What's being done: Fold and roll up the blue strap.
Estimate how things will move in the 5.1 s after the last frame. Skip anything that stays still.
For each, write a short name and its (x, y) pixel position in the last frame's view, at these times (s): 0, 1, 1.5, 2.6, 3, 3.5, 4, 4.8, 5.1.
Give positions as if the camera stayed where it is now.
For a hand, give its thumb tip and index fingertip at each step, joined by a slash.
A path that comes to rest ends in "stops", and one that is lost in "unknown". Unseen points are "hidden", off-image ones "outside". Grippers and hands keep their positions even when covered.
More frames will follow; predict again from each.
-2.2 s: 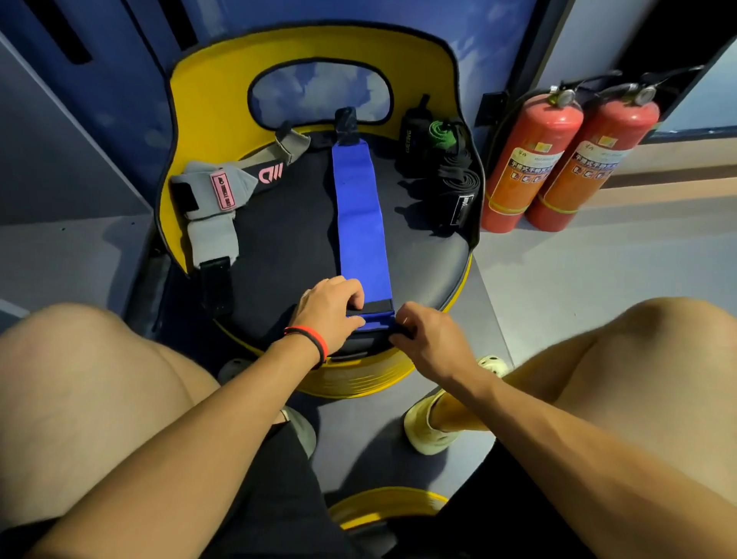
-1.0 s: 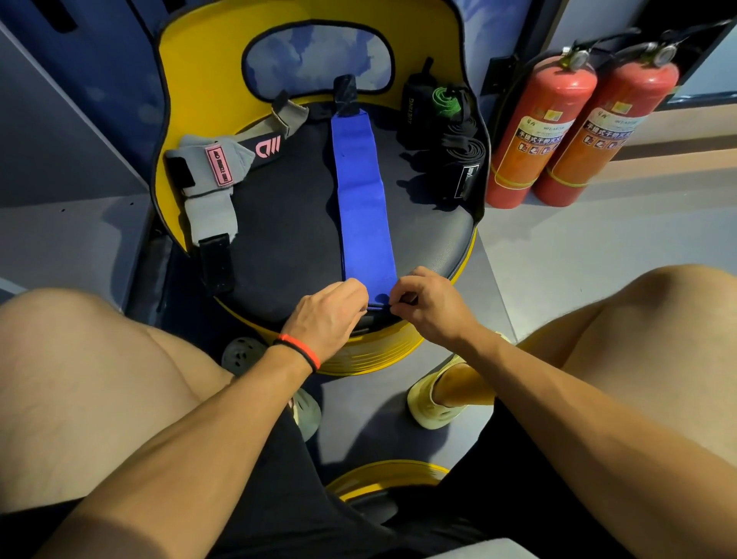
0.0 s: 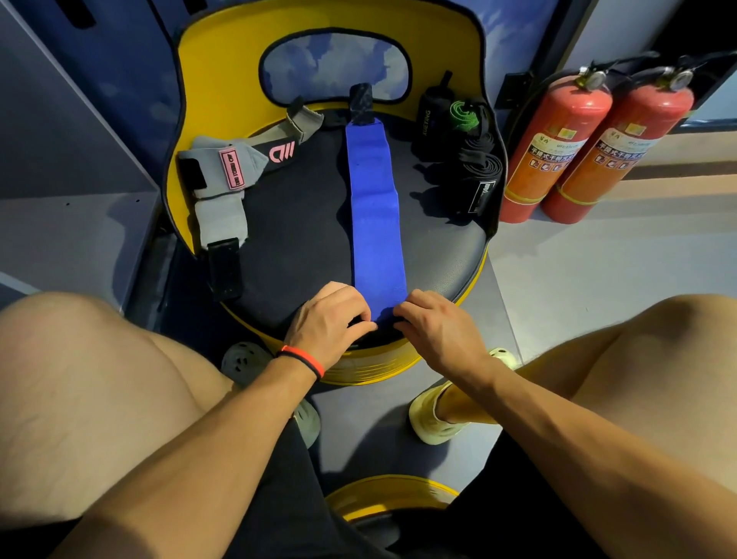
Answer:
left hand: (376, 323)/(364, 323) (362, 291)/(357, 296) (369, 307)/(360, 294) (363, 277)/(355, 281) (365, 280)/(360, 274) (370, 307)/(364, 290) (367, 275)/(355, 277) (365, 285)/(356, 282) (367, 276)/(354, 276)
right hand: (398, 321)/(397, 313) (398, 301)/(400, 293) (398, 296)/(398, 285) (398, 300)/(400, 276) (397, 295)/(398, 275) (396, 302)/(398, 293) (397, 299)/(401, 279) (398, 294)/(398, 277) (393, 292)/(387, 282)

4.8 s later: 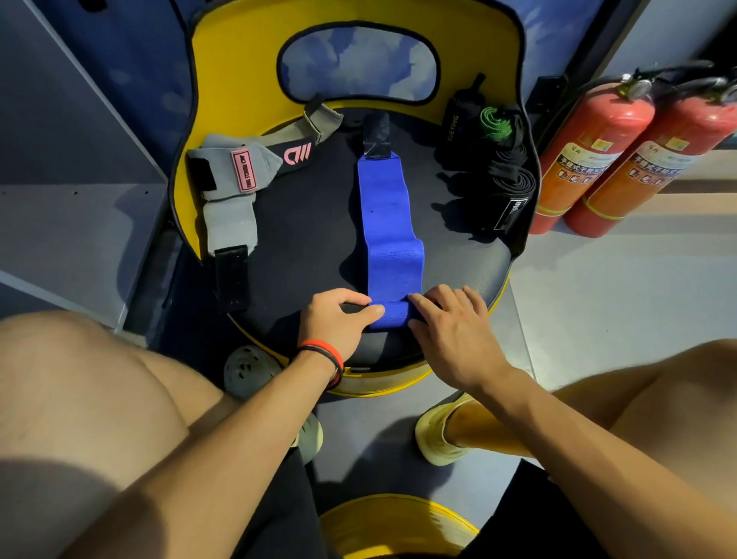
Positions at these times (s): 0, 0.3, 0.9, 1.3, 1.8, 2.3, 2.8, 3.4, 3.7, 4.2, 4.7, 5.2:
blue wrist strap: (390, 233) (390, 231) (390, 229) (387, 237) (387, 231) (386, 226) (396, 253) (396, 252) (400, 249) (400, 251) (401, 245) (392, 255)
left hand: (380, 305)/(371, 301) (382, 295)/(368, 295) (383, 249)/(377, 236) (368, 260)/(371, 235) (371, 258)/(368, 237) (366, 271)/(372, 272) (376, 301)/(367, 293) (379, 289)/(370, 290) (377, 287)/(367, 281) (382, 285)/(372, 272) (384, 276)/(368, 261) (381, 278)/(370, 296)
right hand: (415, 318)/(416, 298) (410, 316)/(404, 304) (403, 312)/(394, 290) (395, 307)/(386, 286) (397, 295)/(386, 278) (393, 275)/(402, 270) (388, 300)/(408, 306) (407, 330)/(403, 300) (411, 311)/(415, 293) (410, 289)/(416, 282) (410, 275)/(426, 278) (401, 283)/(414, 295)

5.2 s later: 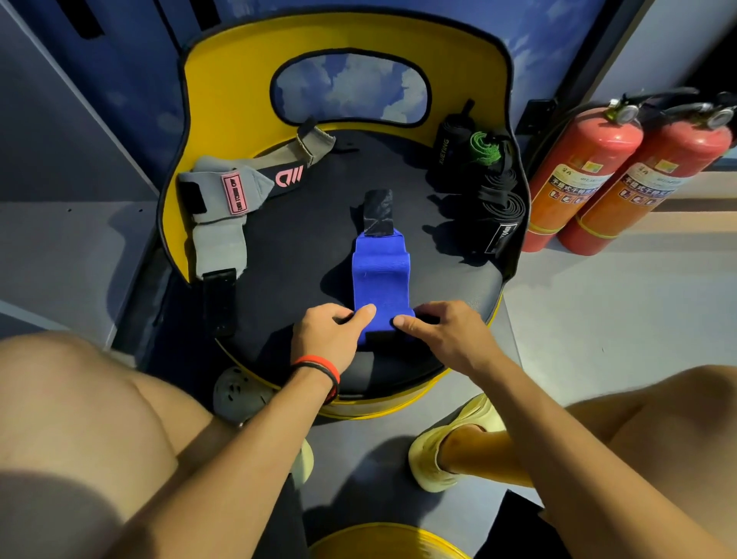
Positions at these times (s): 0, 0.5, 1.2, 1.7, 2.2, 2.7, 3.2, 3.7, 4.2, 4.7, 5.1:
blue wrist strap: (381, 280) (382, 276) (380, 268) (383, 266) (378, 247) (381, 268) (380, 284) (386, 292) (386, 286) (383, 284) (395, 322)
left hand: (370, 303)/(359, 321) (381, 311)/(360, 299) (347, 256)/(347, 289) (362, 250)/(368, 227) (352, 239)/(364, 206) (358, 262)/(370, 227) (376, 307)/(373, 304) (378, 350)/(372, 313) (382, 334)/(370, 299) (375, 300)/(361, 278) (396, 362)/(381, 306)
right hand: (389, 310)/(404, 319) (396, 297)/(409, 325) (411, 320)/(399, 298) (403, 316)/(396, 294) (396, 313)/(388, 275) (394, 318)/(382, 289) (398, 324)/(384, 301) (410, 359)/(403, 311) (405, 332)/(403, 300) (398, 329)/(402, 277) (408, 362)/(410, 318)

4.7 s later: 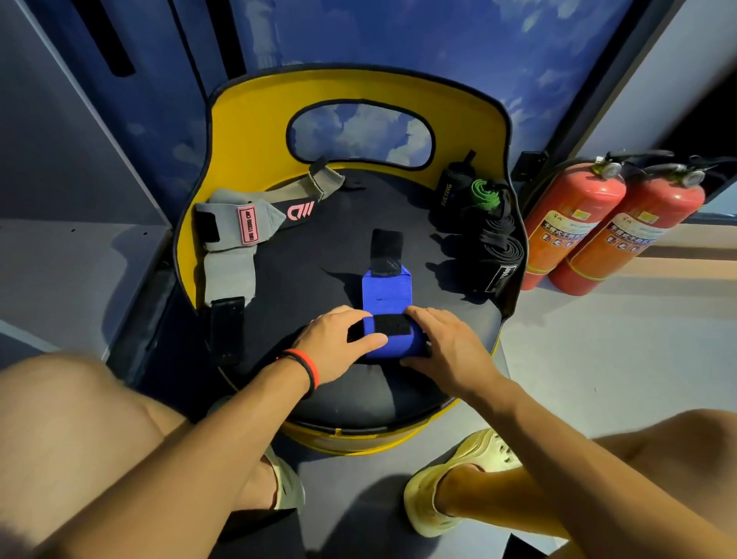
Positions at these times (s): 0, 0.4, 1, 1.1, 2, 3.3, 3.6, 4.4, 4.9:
blue wrist strap: (389, 318) (401, 357) (397, 355) (399, 354) (403, 359) (407, 349) (400, 345) (416, 328) (420, 324)
left hand: (382, 334)/(367, 311) (402, 397)/(387, 341) (395, 386)/(379, 330) (397, 385)/(383, 330) (401, 383)/(388, 338) (402, 370)/(394, 321) (397, 357)/(388, 316) (424, 361)/(400, 302) (426, 349)/(407, 303)
right hand: (403, 364)/(407, 312) (413, 397)/(414, 353) (406, 402)/(405, 346) (406, 395)/(405, 340) (405, 391)/(407, 341) (407, 381)/(407, 324) (409, 379)/(414, 321) (407, 352)/(418, 313) (404, 347)/(419, 307)

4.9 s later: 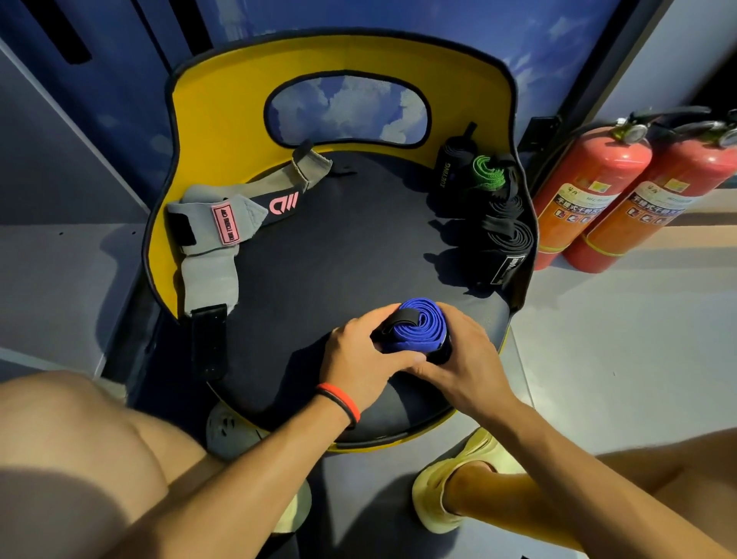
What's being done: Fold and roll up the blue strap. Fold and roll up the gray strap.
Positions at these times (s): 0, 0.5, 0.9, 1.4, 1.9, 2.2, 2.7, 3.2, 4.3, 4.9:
blue wrist strap: (416, 328) (419, 322) (412, 305) (409, 301) (411, 303) (422, 305) (411, 256) (450, 217) (462, 211) (462, 211)
gray strap with pink label: (227, 222) (227, 222) (227, 222) (227, 222) (227, 222) (227, 222) (227, 222) (227, 222) (227, 222) (234, 237)
left hand: (423, 357)/(402, 304) (416, 324)/(411, 304) (407, 304)/(398, 294) (385, 284)/(386, 267) (422, 344)/(412, 296) (434, 341)/(423, 296) (429, 283)/(414, 227) (456, 237)/(446, 197) (257, 263)/(259, 241) (226, 228)/(228, 220)
right hand: (399, 355)/(415, 309) (424, 347)/(415, 302) (427, 311)/(411, 288) (425, 299)/(407, 287) (419, 307)/(410, 286) (423, 309)/(421, 285) (446, 264)/(456, 225) (479, 254)/(478, 231) (319, 281)/(330, 269) (291, 243)/(296, 223)

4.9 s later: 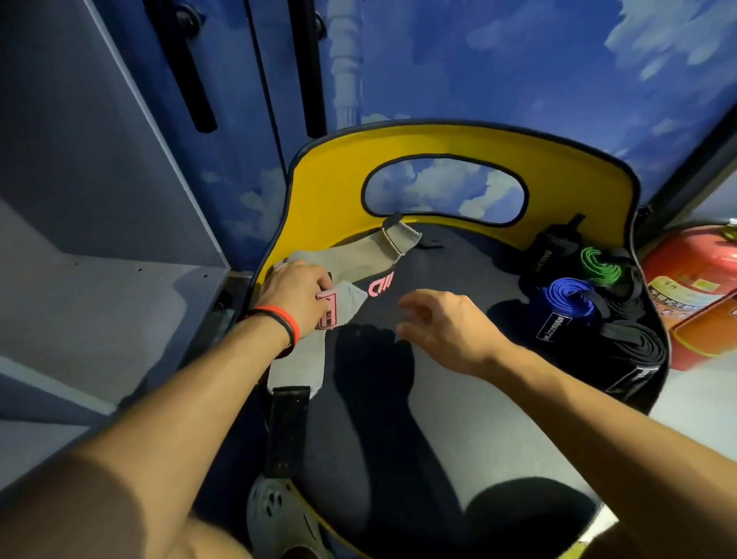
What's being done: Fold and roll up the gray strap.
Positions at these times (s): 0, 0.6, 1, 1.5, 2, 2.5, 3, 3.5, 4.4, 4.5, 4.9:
gray strap with pink label: (328, 307) (444, 273) (475, 283) (473, 281) (463, 279) (453, 285) (463, 266) (502, 304) (466, 387) (464, 392) (474, 403)
plain gray strap with black end: (297, 367) (297, 367) (420, 362) (373, 305) (441, 305) (441, 305) (441, 305) (441, 305) (361, 305) (361, 310) (414, 296)
left hand: (325, 299)/(327, 290) (430, 275)/(432, 261) (424, 370)/(388, 339) (354, 304)/(341, 305) (415, 307)/(423, 253) (393, 253)/(382, 274) (419, 261)/(439, 220) (480, 297)/(474, 295) (435, 328)/(415, 310) (439, 322)/(426, 320) (447, 322)/(445, 326)
right hand: (397, 326)/(399, 303) (443, 289)/(455, 279) (511, 281)/(521, 293) (507, 312)/(517, 303) (496, 297)/(510, 294) (498, 310)/(492, 296) (504, 313)/(511, 308) (546, 274)/(552, 278) (452, 333)/(481, 331) (438, 349)/(471, 333) (431, 344)/(468, 325)

